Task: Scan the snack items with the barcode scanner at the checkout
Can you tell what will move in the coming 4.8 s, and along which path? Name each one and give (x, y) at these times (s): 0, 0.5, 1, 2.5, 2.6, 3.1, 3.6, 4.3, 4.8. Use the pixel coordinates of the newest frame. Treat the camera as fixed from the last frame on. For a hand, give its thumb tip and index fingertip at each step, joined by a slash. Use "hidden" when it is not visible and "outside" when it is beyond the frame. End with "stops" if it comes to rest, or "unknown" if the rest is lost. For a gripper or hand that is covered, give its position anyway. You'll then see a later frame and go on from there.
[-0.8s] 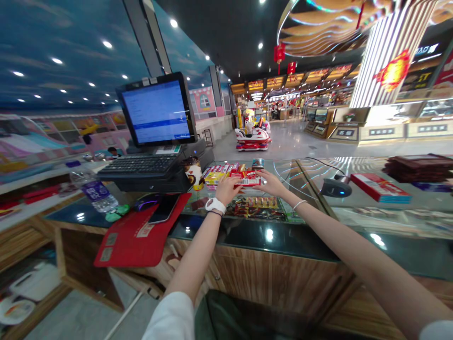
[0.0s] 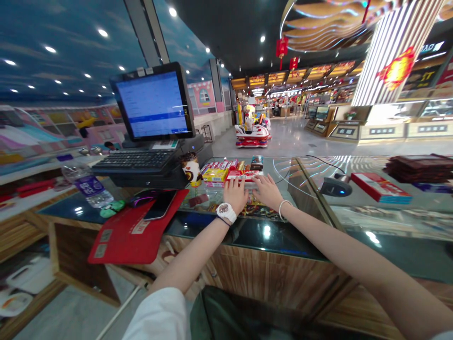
red and white snack box: (245, 177) (244, 176) (243, 176) (236, 171) stops
red and white snack box: (379, 185) (379, 185) (379, 185) (379, 185) (379, 185) (380, 173) (386, 171) (349, 162) (298, 167)
left hand: (247, 189)/(246, 178) (246, 188)/(243, 176) (246, 184)/(242, 171) (369, 193)/(376, 179) (367, 193)/(375, 179) (362, 191)/(374, 182) (371, 191)/(380, 183) (324, 181)/(343, 172) (279, 175)/(285, 165)
right hand: (253, 190)/(250, 180) (252, 191)/(248, 179) (255, 188)/(252, 172) (372, 196)/(387, 179) (370, 196)/(385, 178) (371, 187)/(382, 180) (379, 186)/(384, 178) (355, 185)/(350, 170) (311, 184)/(301, 171)

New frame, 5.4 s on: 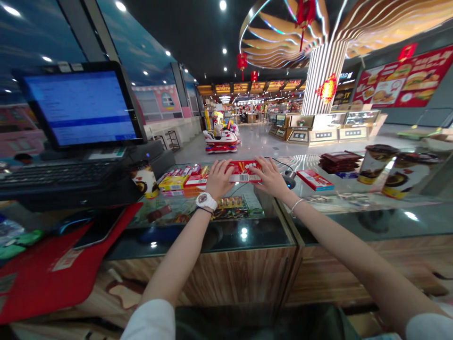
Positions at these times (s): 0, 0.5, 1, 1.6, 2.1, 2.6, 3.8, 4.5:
black corded barcode scanner: (289, 179) (289, 179) (289, 179) (289, 179) (284, 182) (282, 161) (265, 175) (267, 174)
right hand: (255, 182)/(248, 168) (258, 181)/(252, 169) (260, 180)/(255, 167) (302, 180)/(285, 171) (291, 184)/(278, 179) (280, 174)/(278, 163) (269, 185)/(268, 179) (271, 185)/(267, 171)

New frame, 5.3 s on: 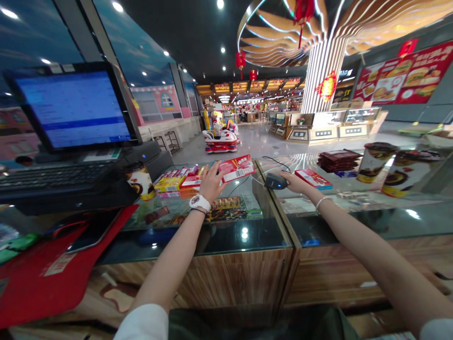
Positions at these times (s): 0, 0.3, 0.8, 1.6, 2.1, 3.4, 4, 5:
red and white snack box: (236, 168) (237, 170) (234, 179) (207, 182) (207, 185) (204, 184) (201, 182) (200, 183)
left hand: (226, 182)/(227, 173) (227, 183)/(228, 174) (219, 192)/(223, 180) (195, 192)/(197, 178) (196, 194)/(201, 184) (199, 192)/(202, 185) (201, 195)/(203, 187) (197, 197)/(200, 183)
right hand: (286, 185)/(272, 178) (286, 181)/(273, 172) (249, 189)/(239, 170) (216, 193)/(212, 177) (215, 194)/(211, 181) (212, 190)/(212, 182) (216, 198)/(209, 188) (217, 201)/(208, 190)

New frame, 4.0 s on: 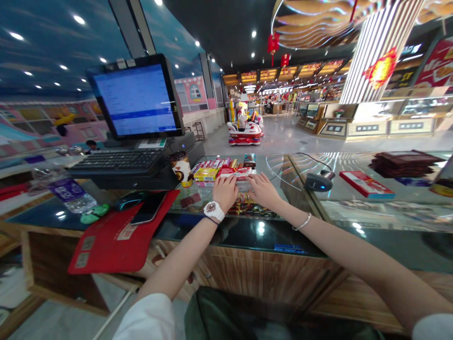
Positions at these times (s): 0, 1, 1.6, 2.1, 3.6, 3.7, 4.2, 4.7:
red and white snack box: (367, 184) (367, 184) (367, 184) (367, 184) (363, 173) (365, 171) (356, 162) (308, 169)
left hand: (236, 186)/(237, 178) (232, 187)/(234, 174) (266, 186)/(268, 173) (335, 193)/(341, 180) (353, 191)/(362, 181) (353, 191)/(362, 180) (338, 178)/(352, 168) (290, 175)/(303, 156)
right hand: (250, 190)/(244, 180) (251, 193)/(242, 181) (286, 186)/(279, 170) (355, 193)/(352, 174) (362, 184)/(370, 177) (362, 183)/(370, 174) (358, 184)/(367, 167) (313, 185)/(313, 165)

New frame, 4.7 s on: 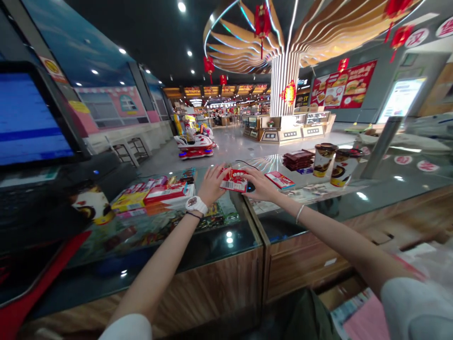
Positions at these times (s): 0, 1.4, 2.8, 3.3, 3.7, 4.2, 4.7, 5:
red and white snack box: (234, 180) (222, 179) (225, 180) (226, 182) (219, 178) (220, 179) (211, 175) (210, 174)
black corded barcode scanner: (250, 186) (250, 186) (250, 186) (250, 186) (250, 186) (247, 188) (240, 177) (240, 168)
left hand: (224, 188)/(230, 169) (213, 190)/(212, 169) (218, 193)/(212, 171) (219, 195)/(221, 180) (216, 191)/(214, 181) (216, 192)/(215, 183) (209, 188)/(208, 179) (207, 187)/(206, 178)
right hand: (242, 193)/(238, 176) (236, 179)/(235, 172) (240, 177)/(242, 165) (241, 176)/(240, 166) (262, 182)/(248, 170) (258, 187)/(245, 183) (248, 185)/(242, 176) (245, 179)/(243, 171)

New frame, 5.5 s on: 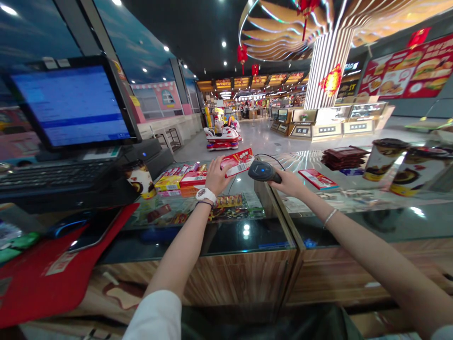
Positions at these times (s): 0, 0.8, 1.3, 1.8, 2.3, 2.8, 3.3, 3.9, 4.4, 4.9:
red and white snack box: (236, 162) (237, 163) (238, 163) (240, 163) (242, 164) (251, 171) (215, 179) (203, 180) (201, 181) (198, 179)
black corded barcode scanner: (263, 172) (263, 172) (264, 171) (275, 179) (275, 182) (271, 185) stops
left hand: (232, 175)/(233, 166) (232, 176)/(233, 167) (233, 175)/(233, 166) (232, 175)/(233, 166) (235, 176)/(235, 167) (240, 183)/(242, 174) (203, 193)/(209, 176) (191, 190)/(195, 176) (197, 193)/(199, 185) (200, 197)/(201, 184)
right hand: (269, 182)/(267, 175) (268, 182)/(267, 175) (270, 184)/(265, 171) (284, 183)/(270, 175) (286, 181)/(271, 174) (266, 180)/(260, 162) (233, 189)/(225, 177) (214, 186)/(208, 180) (211, 187)/(208, 183) (216, 192)/(209, 184)

